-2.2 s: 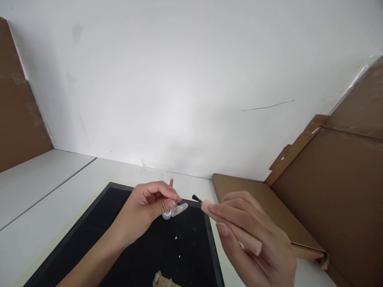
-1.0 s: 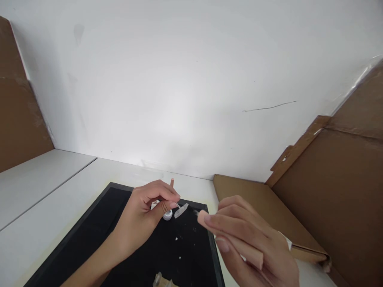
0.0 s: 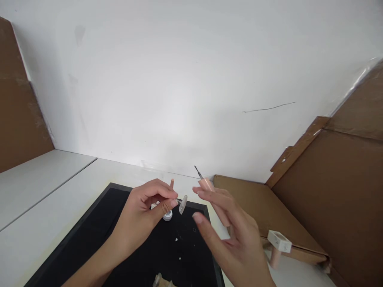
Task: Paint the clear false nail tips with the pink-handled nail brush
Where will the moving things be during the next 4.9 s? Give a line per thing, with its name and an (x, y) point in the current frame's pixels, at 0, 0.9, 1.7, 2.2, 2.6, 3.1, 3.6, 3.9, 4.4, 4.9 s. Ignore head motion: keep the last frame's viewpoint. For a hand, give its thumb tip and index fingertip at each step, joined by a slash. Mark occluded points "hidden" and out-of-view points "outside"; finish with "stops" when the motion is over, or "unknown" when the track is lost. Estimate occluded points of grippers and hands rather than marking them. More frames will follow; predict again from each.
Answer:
pink-handled nail brush: (214, 200) (206, 201) (209, 203) (219, 203) (222, 230) (215, 228) (212, 233) (209, 231) (212, 234) (206, 231)
left hand: (177, 199)/(178, 200) (183, 200)/(181, 201) (184, 201)/(178, 200) (183, 202)/(177, 198) (182, 201)/(176, 195) (182, 199)/(176, 194) (181, 199)/(174, 195) (180, 197)/(173, 194) stops
right hand: (199, 211)/(194, 196) (191, 214)/(189, 208) (189, 214)/(189, 211) (202, 214)/(202, 202) (225, 229)/(212, 217) (211, 222)/(206, 221) (210, 227)/(203, 222) (204, 226)/(198, 221) (208, 230)/(203, 224) (203, 230)/(197, 225)

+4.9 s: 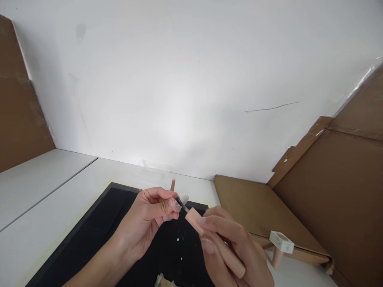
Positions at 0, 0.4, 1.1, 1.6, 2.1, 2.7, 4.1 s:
pink-handled nail brush: (208, 234) (208, 235) (236, 238) (217, 245) (232, 247) (231, 248) (217, 238)
left hand: (181, 200)/(173, 195) (181, 201)/(174, 196) (177, 197)/(171, 193) (185, 198)/(182, 196) (183, 198)/(181, 196) (181, 198)/(180, 197) (180, 200)/(180, 200)
right hand: (205, 233)/(199, 228) (207, 233)/(199, 230) (232, 236)/(225, 223) (209, 240)/(201, 231) (220, 237)/(212, 228) (220, 243)/(210, 235) (209, 230)/(198, 223)

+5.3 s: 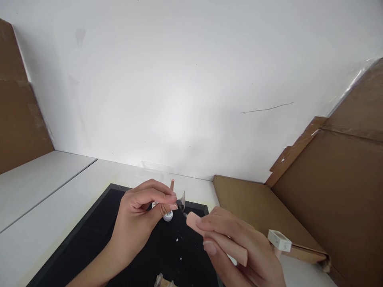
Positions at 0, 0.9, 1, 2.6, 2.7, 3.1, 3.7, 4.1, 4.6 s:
pink-handled nail brush: (211, 235) (213, 240) (219, 231) hidden (212, 245) (230, 239) (226, 248) (229, 251) (221, 253)
clear false nail tip on metal holder: (183, 201) (181, 199) (180, 199) (175, 201) (176, 201) (179, 210) (183, 212) (184, 215) (186, 214)
left hand: (175, 201)/(182, 204) (179, 196)/(173, 194) (179, 195)/(173, 193) (181, 198)/(174, 193) (181, 199)/(175, 194) (183, 203)/(177, 202) (181, 206)/(181, 205) (179, 205)/(184, 209) (175, 203)/(189, 209)

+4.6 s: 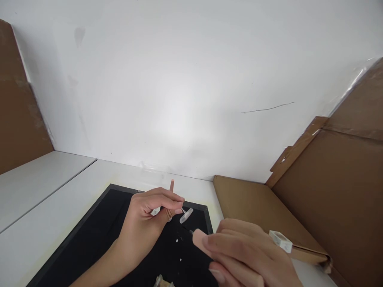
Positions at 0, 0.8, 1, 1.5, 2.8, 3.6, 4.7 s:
pink-handled nail brush: (223, 257) (228, 234) (223, 249) (222, 232) (227, 226) (231, 226) (220, 242)
clear false nail tip on metal holder: (186, 215) (188, 216) (189, 214) (189, 213) (188, 213) (187, 216) (182, 208)
left hand: (175, 204)/(189, 211) (179, 207)/(189, 215) (181, 207)/(191, 215) (181, 207)/(190, 215) (178, 209)/(189, 217) (180, 209)/(187, 212) (186, 205)/(183, 204)
right hand: (213, 244)/(202, 237) (218, 230)/(208, 218) (211, 239)/(206, 233) (214, 227)/(207, 220) (219, 226)/(211, 214) (220, 228)/(215, 209) (213, 249)/(202, 217)

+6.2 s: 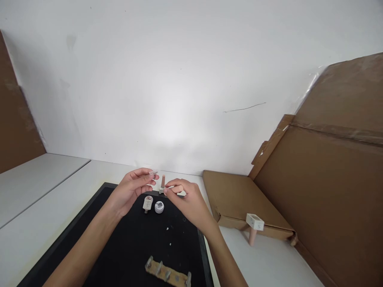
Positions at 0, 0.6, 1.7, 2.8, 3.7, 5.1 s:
pink-handled nail brush: (175, 190) (179, 216) (176, 221) (172, 221) (168, 225) (169, 225)
clear false nail tip on metal holder: (153, 175) (157, 218) (153, 226) stops
left hand: (156, 175)/(154, 175) (160, 217)/(158, 219) (156, 223)/(158, 222) (156, 220)/(156, 227) stops
right hand: (166, 188)/(163, 193) (174, 209)/(173, 216) (175, 212)/(173, 226) (169, 218)/(168, 219) (165, 225)/(161, 224) (166, 224)/(161, 224)

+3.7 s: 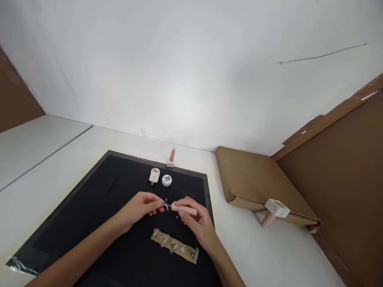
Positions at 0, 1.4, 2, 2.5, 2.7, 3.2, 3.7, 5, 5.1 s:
right hand: (178, 208)/(173, 206) (180, 209)/(174, 206) (177, 209)/(172, 209) (179, 208)/(173, 207) (179, 208)/(173, 205) (180, 209)/(172, 206) (179, 210)/(171, 206) (186, 207)/(178, 204) (186, 206)/(178, 204)

